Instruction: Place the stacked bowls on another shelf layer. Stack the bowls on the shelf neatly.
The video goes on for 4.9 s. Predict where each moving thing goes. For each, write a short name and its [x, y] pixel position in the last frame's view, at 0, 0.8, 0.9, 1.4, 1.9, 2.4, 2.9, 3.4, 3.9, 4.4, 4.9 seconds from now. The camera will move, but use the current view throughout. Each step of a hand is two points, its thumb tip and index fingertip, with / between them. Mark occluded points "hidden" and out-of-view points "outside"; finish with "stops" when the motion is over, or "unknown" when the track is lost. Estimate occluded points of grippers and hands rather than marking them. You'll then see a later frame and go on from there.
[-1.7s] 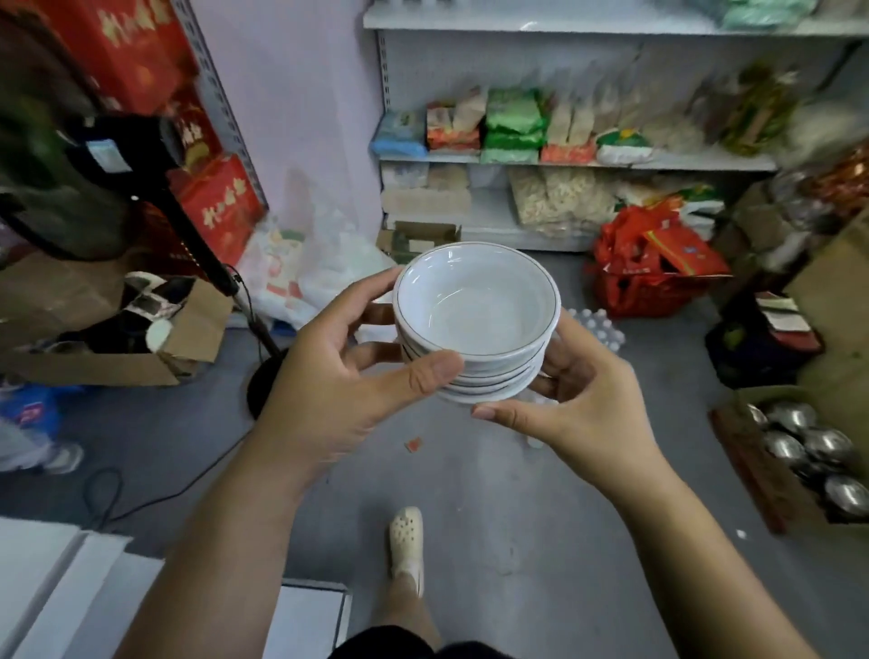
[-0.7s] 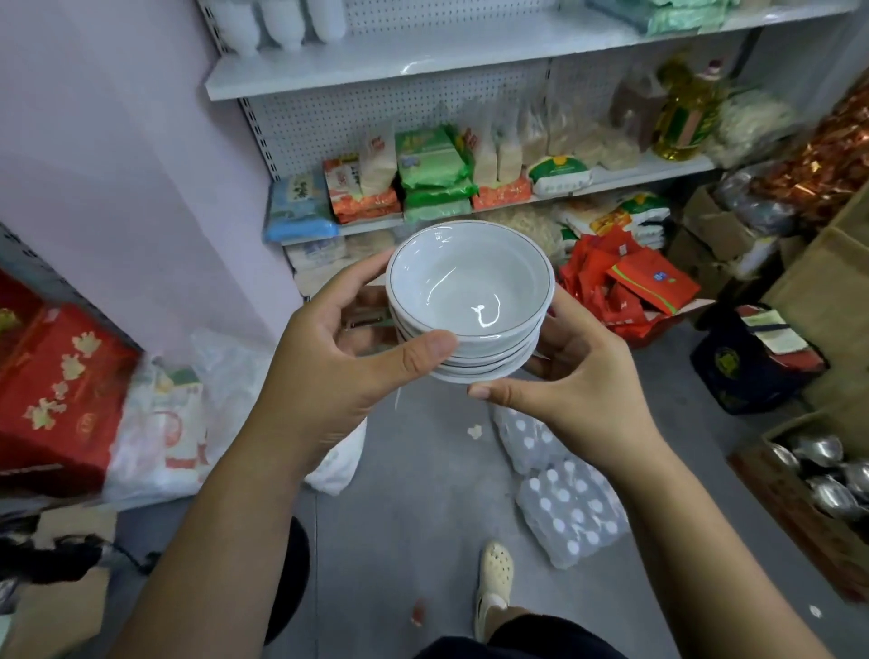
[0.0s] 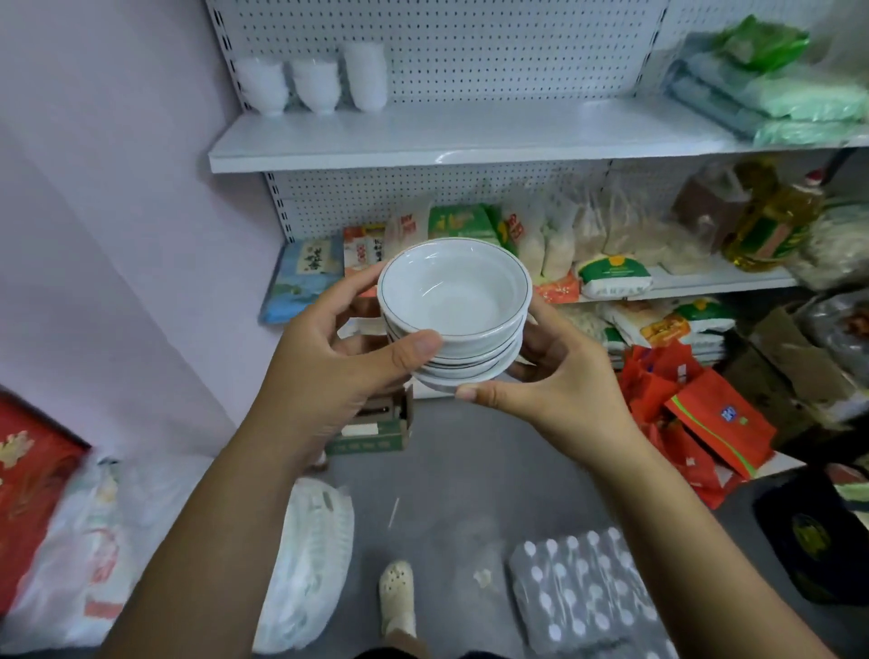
stack of small dark-rimmed white bowls: [455, 310] [428, 126] [436, 114] [441, 88] [425, 92] [424, 103] [419, 91] [415, 84] [417, 86] [417, 86] hidden
left hand: [444, 346]/[398, 262] [416, 129]/[405, 105] [428, 111]/[413, 94] [436, 83]/[419, 72] [418, 90]/[409, 78] [405, 98]/[398, 91] [394, 129]/[376, 129] [395, 132]/[377, 132] [392, 127]/[380, 123] [409, 157]/[390, 146] [433, 244]/[402, 232]
right hand: [468, 397]/[497, 286] [431, 174]/[450, 125] [439, 160]/[456, 112] [449, 124]/[454, 89] [429, 121]/[436, 91] [420, 127]/[441, 96] [411, 114]/[432, 83] [406, 102]/[427, 80] [418, 109]/[445, 89] [441, 139]/[438, 113] [451, 222]/[431, 202]

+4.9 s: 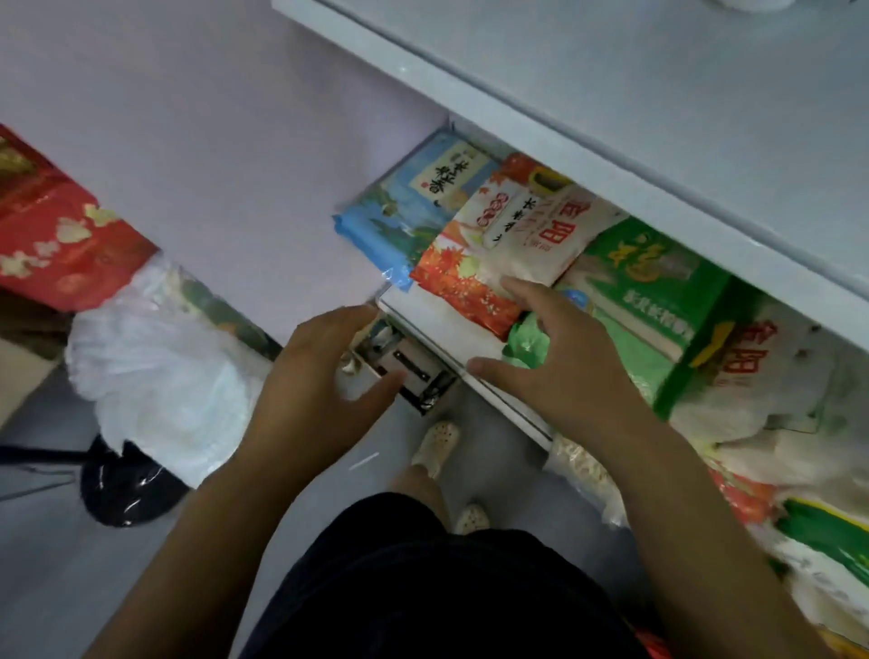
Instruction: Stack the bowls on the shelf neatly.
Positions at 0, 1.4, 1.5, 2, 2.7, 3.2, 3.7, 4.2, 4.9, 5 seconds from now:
left hand: [399, 379]/[375, 313] outside outside unknown
right hand: [467, 365]/[497, 279] outside outside unknown

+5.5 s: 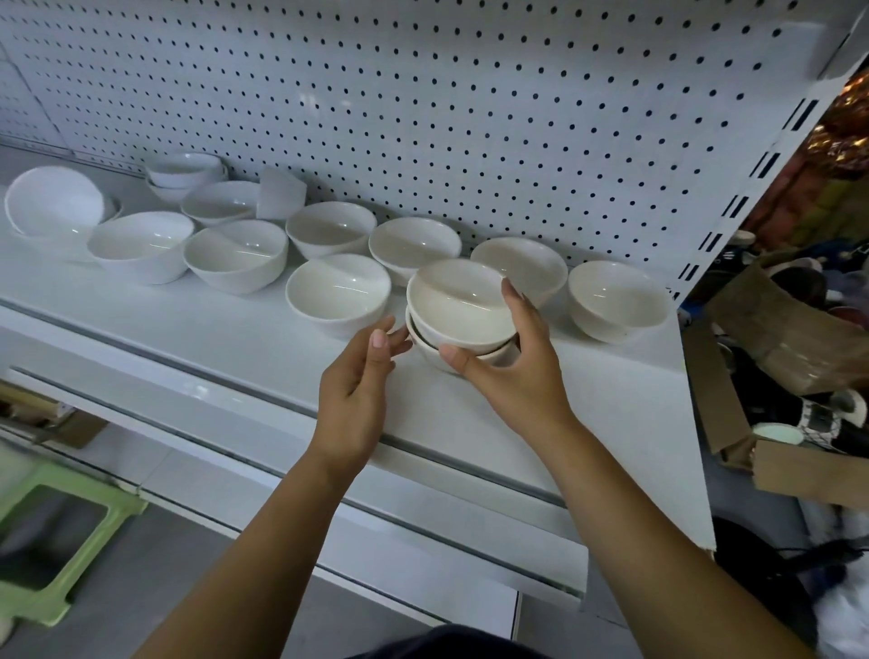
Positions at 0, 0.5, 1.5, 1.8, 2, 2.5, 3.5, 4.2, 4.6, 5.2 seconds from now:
white ceramic bowl: [462, 308] [463, 313] [463, 314] [464, 313] [465, 313] [466, 316] [471, 327] stops
white ceramic bowl: [618, 300] [618, 300] [617, 300] [616, 301] [615, 294] [558, 261] [472, 299] stops
white ceramic bowl: [521, 268] [521, 268] [521, 268] [521, 268] [521, 268] [521, 268] [521, 268] [521, 268] [522, 266] [556, 280]
left hand: [376, 332]/[398, 319] [409, 337]/[405, 309] [495, 351]/[433, 295] [494, 352]/[434, 293] [493, 354]/[437, 292] [471, 353]/[435, 291] [466, 339]/[434, 285] [478, 355]/[421, 280] stops
right hand: [445, 351]/[502, 278] [452, 355]/[504, 274] [573, 315]/[658, 283] [584, 311]/[653, 293] [585, 310]/[638, 290] [540, 298]/[583, 255] [473, 341]/[513, 265] [552, 294]/[565, 267] [528, 302]/[553, 286] [563, 303]/[588, 294]

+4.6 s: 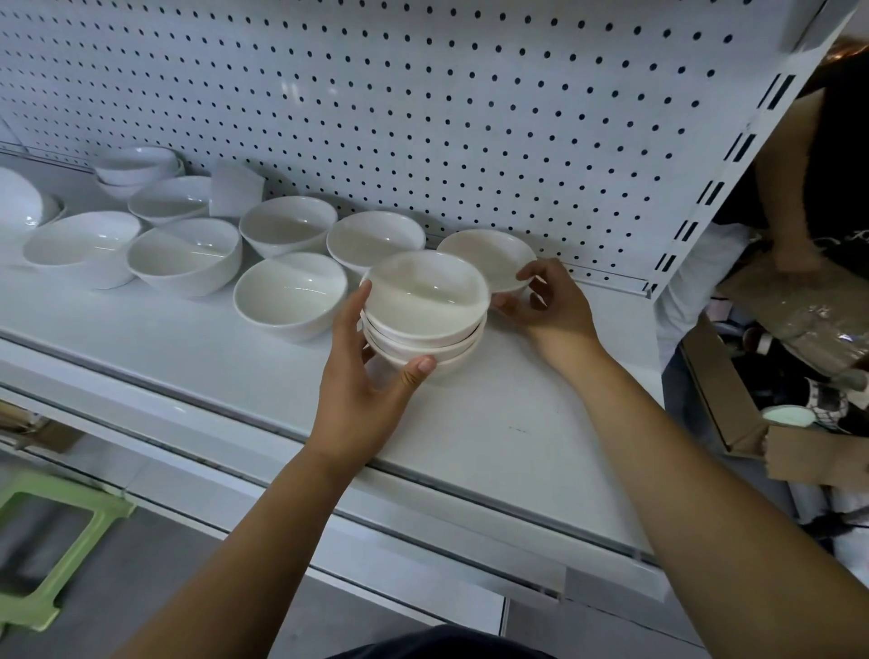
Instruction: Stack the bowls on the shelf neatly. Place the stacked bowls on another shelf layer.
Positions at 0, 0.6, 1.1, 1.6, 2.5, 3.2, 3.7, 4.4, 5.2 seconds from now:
white ceramic bowl: [425, 330] [423, 331] [422, 332] [418, 332] [417, 341] [416, 333] [484, 402] outside hidden
white ceramic bowl: [424, 360] [422, 360] [423, 361] [420, 362] [418, 364] [411, 355] [472, 424] outside hidden
white ceramic bowl: [426, 298] [424, 298] [423, 298] [418, 307] [420, 319] [420, 313] [495, 380] outside hidden
white ceramic bowl: [487, 261] [524, 275] [540, 231] [440, 253] [410, 286] [398, 272] [476, 338] hidden hidden
left hand: [429, 357]/[368, 282] [432, 356]/[372, 285] [419, 347]/[365, 278] [419, 343]/[371, 280] [413, 343]/[367, 282] [386, 301]/[387, 254] [456, 355]/[472, 302] outside unknown
right hand: [494, 299]/[520, 282] [530, 300]/[556, 289] [561, 265]/[590, 251] [474, 285]/[508, 253] [451, 325]/[478, 289] [419, 378]/[465, 308] [481, 442]/[552, 371] outside unknown

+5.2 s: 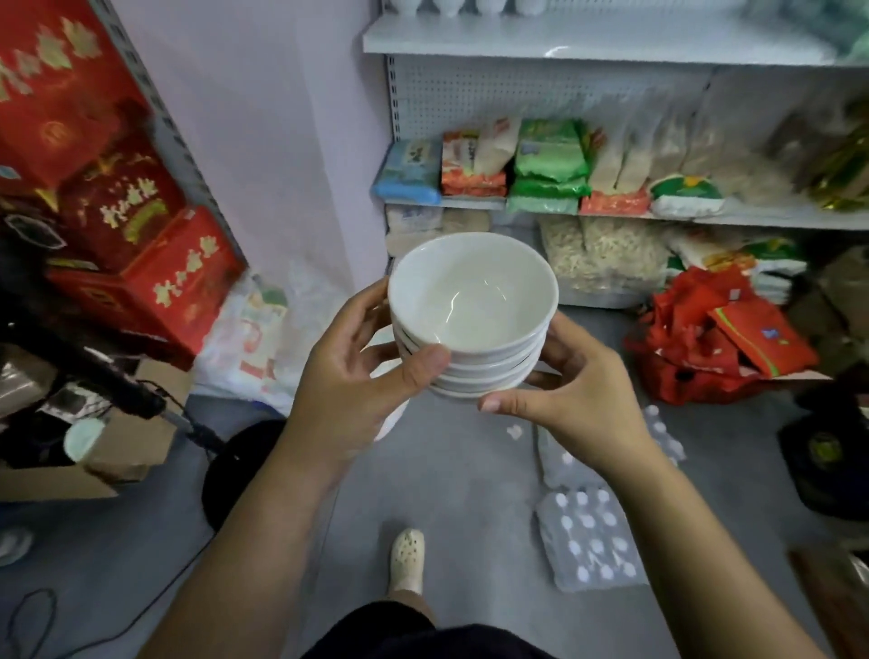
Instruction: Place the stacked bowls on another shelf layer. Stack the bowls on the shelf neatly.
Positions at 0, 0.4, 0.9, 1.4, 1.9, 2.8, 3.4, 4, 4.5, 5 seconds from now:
white ceramic bowl: [470, 364] [457, 208] [529, 120] [566, 80] [571, 14] [580, 10] [581, 11] outside stops
white ceramic bowl: [468, 386] [452, 221] [526, 128] [565, 86] [568, 19] [580, 15] [582, 17] [575, 5] stops
white ceramic bowl: [471, 341] [461, 192] [532, 107] [568, 69] [574, 5] [581, 2] [582, 3] outside stops
white ceramic bowl: [472, 298] [471, 165] [539, 89] [570, 52] outside outside outside outside stops
left hand: [439, 356]/[406, 283] [432, 176]/[424, 140] [516, 90]/[503, 70] [558, 54]/[541, 38] outside outside outside [560, 19]/[541, 24] [555, 29]/[541, 27] [552, 24]/[537, 14]
right hand: [483, 405]/[513, 301] [463, 237]/[502, 175] [535, 139]/[564, 94] [572, 93]/[590, 57] [572, 24]/outside [583, 23]/[594, 5] [579, 15]/outside [570, 5]/outside [567, 6]/outside [572, 10]/[586, 2]

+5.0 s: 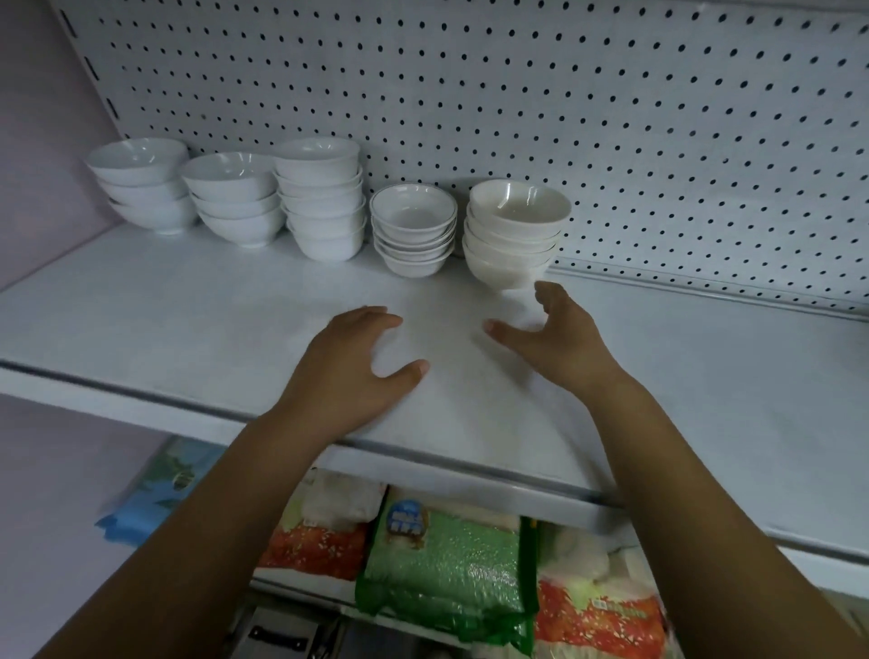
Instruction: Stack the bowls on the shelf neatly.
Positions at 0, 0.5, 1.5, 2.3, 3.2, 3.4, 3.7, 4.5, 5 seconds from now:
left hand: [423, 362]/[399, 312] outside unknown
right hand: [487, 319]/[536, 280] outside/[147, 493] unknown

